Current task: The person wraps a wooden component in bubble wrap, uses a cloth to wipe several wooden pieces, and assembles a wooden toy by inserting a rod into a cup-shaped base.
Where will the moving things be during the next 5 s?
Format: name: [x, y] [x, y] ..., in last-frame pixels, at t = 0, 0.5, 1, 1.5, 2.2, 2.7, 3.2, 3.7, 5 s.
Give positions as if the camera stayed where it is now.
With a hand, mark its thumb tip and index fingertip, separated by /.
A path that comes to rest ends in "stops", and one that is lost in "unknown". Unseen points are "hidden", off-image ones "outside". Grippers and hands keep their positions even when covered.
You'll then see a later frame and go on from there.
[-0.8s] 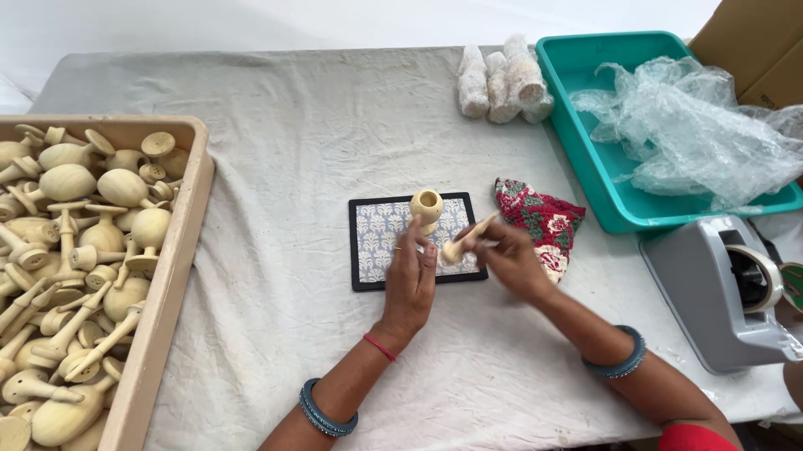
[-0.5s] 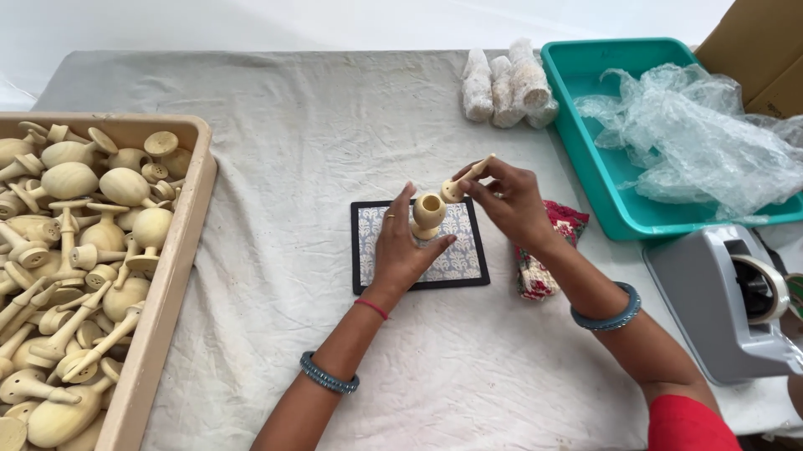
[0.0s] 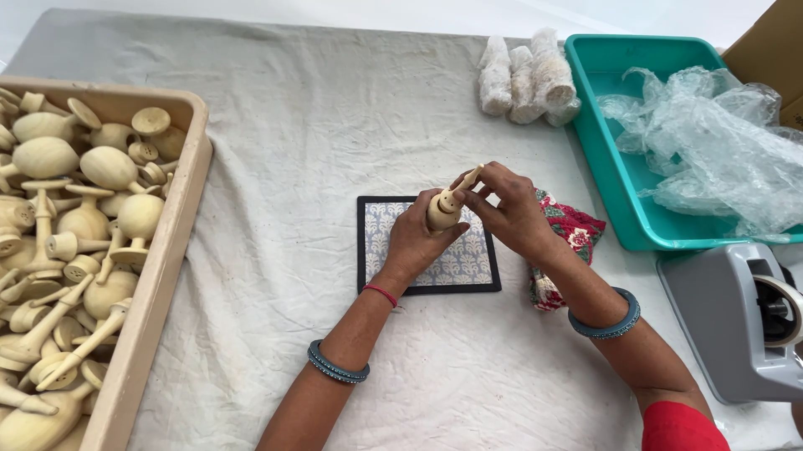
wooden rod with perforated cap: [460, 189] [454, 189] [455, 189] [455, 187] [452, 188] [458, 187] [459, 186] [455, 182] [459, 171]
left hand: [470, 225]/[447, 194] [466, 226]/[444, 195] [466, 227]/[444, 196] [465, 228]/[445, 192] [466, 226]/[443, 200] [459, 230]/[444, 200] [449, 224]/[440, 204] [447, 228]/[440, 197] [453, 232]/[439, 196]
right hand: [457, 194]/[455, 185] [451, 196]/[449, 189] [451, 207]/[444, 190] [449, 212]/[448, 193] [447, 212]/[439, 188] [459, 214]/[448, 180] [450, 213]/[444, 187] [440, 232]/[452, 186] [454, 228]/[452, 188]

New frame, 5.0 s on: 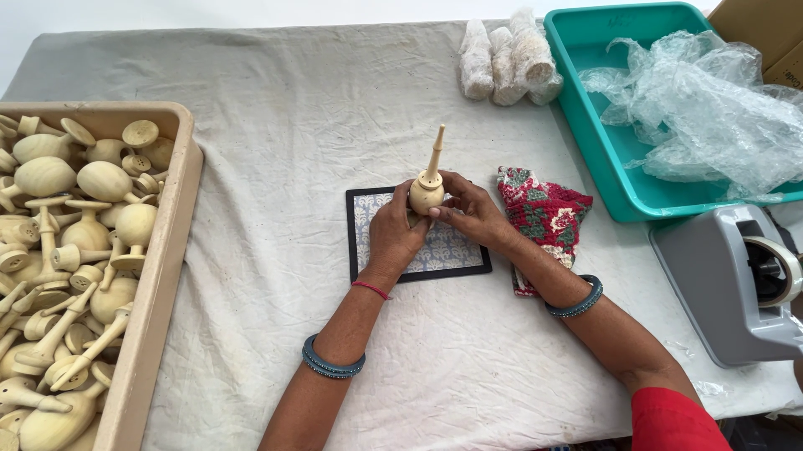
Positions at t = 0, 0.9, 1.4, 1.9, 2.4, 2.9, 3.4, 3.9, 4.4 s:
wooden rod with perforated cap: [434, 157] [435, 166] [449, 158] [453, 157] [437, 176] [438, 175] [432, 179] [431, 175] [447, 156]
left hand: [434, 217]/[417, 183] [438, 218]/[420, 189] [433, 217]/[414, 196] [431, 217]/[418, 188] [424, 218]/[419, 196] [428, 218]/[420, 201] [429, 216]/[418, 199] [427, 217]/[419, 200] [442, 219]/[426, 203]
right hand: [432, 212]/[429, 174] [433, 197]/[429, 176] [428, 217]/[432, 168] [433, 214]/[434, 161] [429, 224]/[425, 168] [425, 200]/[427, 176] [422, 203]/[420, 179] [420, 215]/[423, 178] [446, 193]/[449, 166]

